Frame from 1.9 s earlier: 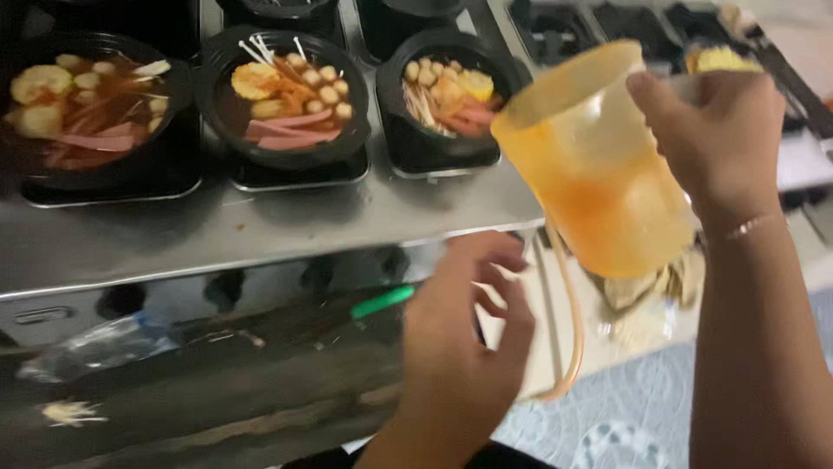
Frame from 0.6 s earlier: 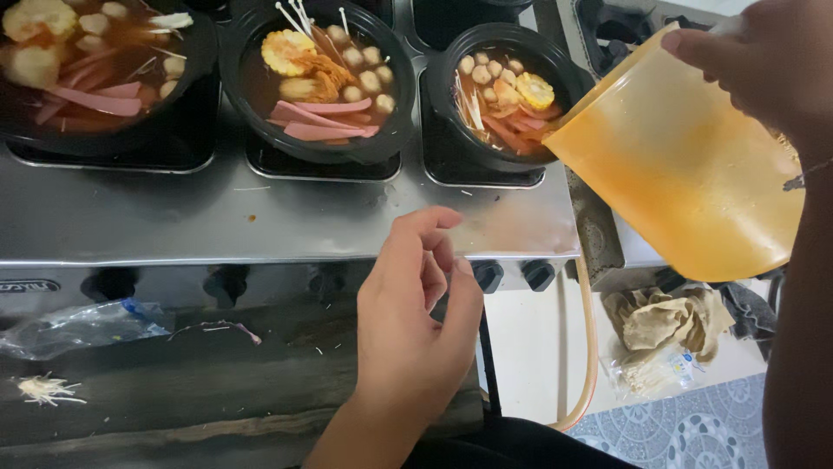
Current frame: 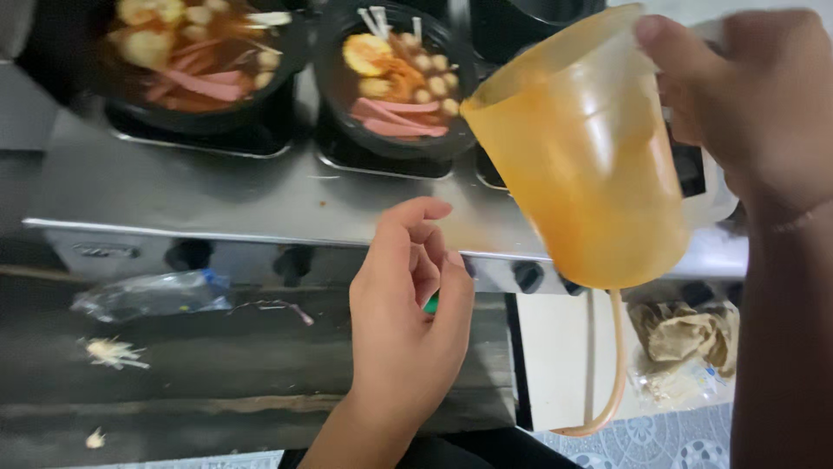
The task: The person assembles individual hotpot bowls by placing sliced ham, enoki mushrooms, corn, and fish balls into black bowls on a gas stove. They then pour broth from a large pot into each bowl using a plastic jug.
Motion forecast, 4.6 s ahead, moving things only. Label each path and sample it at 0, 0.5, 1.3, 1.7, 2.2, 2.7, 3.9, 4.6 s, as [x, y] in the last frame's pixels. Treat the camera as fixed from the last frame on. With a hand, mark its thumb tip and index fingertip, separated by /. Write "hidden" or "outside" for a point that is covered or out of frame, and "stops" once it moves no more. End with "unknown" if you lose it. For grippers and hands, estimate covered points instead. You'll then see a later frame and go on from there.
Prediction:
translucent orange plastic jug: [583, 154] [527, 134] [698, 179] [702, 186] [610, 151] [518, 40] [764, 371] [708, 342]
black stove knob: [527, 276] [527, 276] [527, 276] [527, 276] [527, 276] [527, 276] [530, 297] [524, 301]
left hand: [456, 256]/[442, 212] [326, 249]/[306, 200] [461, 298]/[455, 250] [446, 315]/[440, 271] [452, 326]/[446, 286] [350, 319]/[335, 278] [520, 305]/[500, 303] [437, 303]/[420, 307]
right hand: [658, 40]/[662, 76] outside/[583, 42] [700, 107]/[754, 113] [724, 97]/[747, 125] [720, 64]/[721, 76] [427, 69]/[478, 43] outside/[804, 440] [786, 427]/[757, 446]

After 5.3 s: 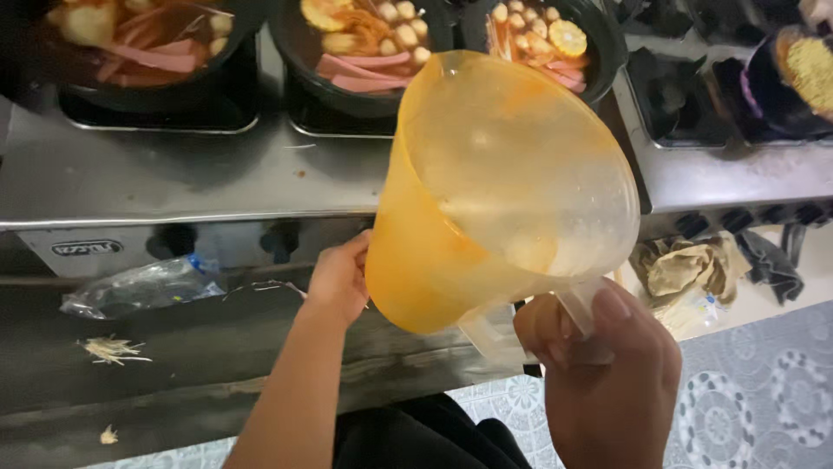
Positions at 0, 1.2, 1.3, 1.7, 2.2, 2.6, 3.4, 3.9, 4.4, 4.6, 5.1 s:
translucent orange plastic jug: [501, 195] [361, 267] [404, 247] [587, 245] [632, 287] [604, 271] [580, 271] [575, 270] stops
black stove knob: [171, 241] [189, 235] [190, 238] [178, 248] stops
black stove knob: [366, 234] hidden hidden [378, 232] [352, 234] [346, 234] [369, 232] [371, 238] [374, 239] [370, 235] [377, 237]
left hand: [371, 233]/[383, 253] [198, 247]/[190, 266] [189, 230]/[191, 240] [195, 243]/[213, 256] [355, 238]/[344, 256] [344, 238]/[322, 253] [362, 239]/[349, 252] [360, 228]/[362, 236] [360, 230]/[356, 237] [353, 227]/[358, 237] [352, 249]/[359, 255]
right hand: [618, 305]/[571, 335] [464, 355]/[434, 377] [490, 345]/[462, 374] [697, 349]/[664, 342] [741, 380]/[700, 410] [703, 360]/[670, 382] [691, 363]/[648, 381] [689, 369]/[643, 385] [681, 353]/[645, 372] [686, 356]/[647, 378] [674, 361]/[634, 377]

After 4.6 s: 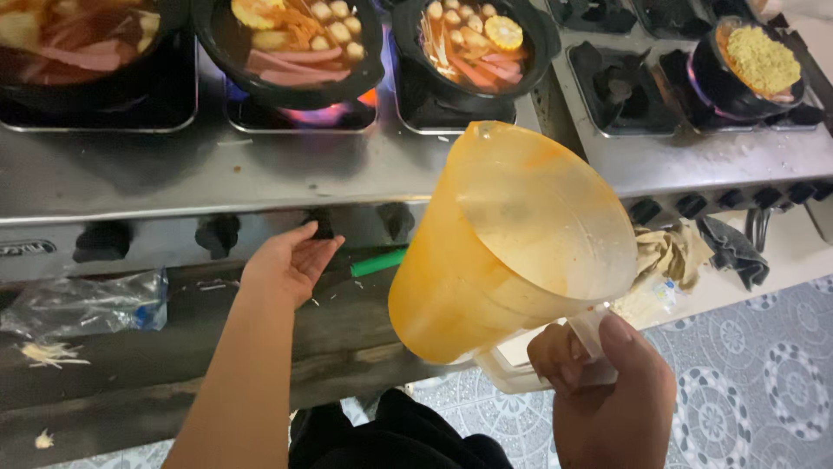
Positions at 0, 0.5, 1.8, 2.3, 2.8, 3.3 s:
translucent orange plastic jug: [512, 244] [510, 239] outside hidden hidden hidden
left hand: [312, 223]/[319, 234] [309, 244]/[318, 250] outside outside outside outside
right hand: [621, 324]/[587, 351] [607, 329]/[571, 350] [295, 274]/[290, 233] outside outside outside

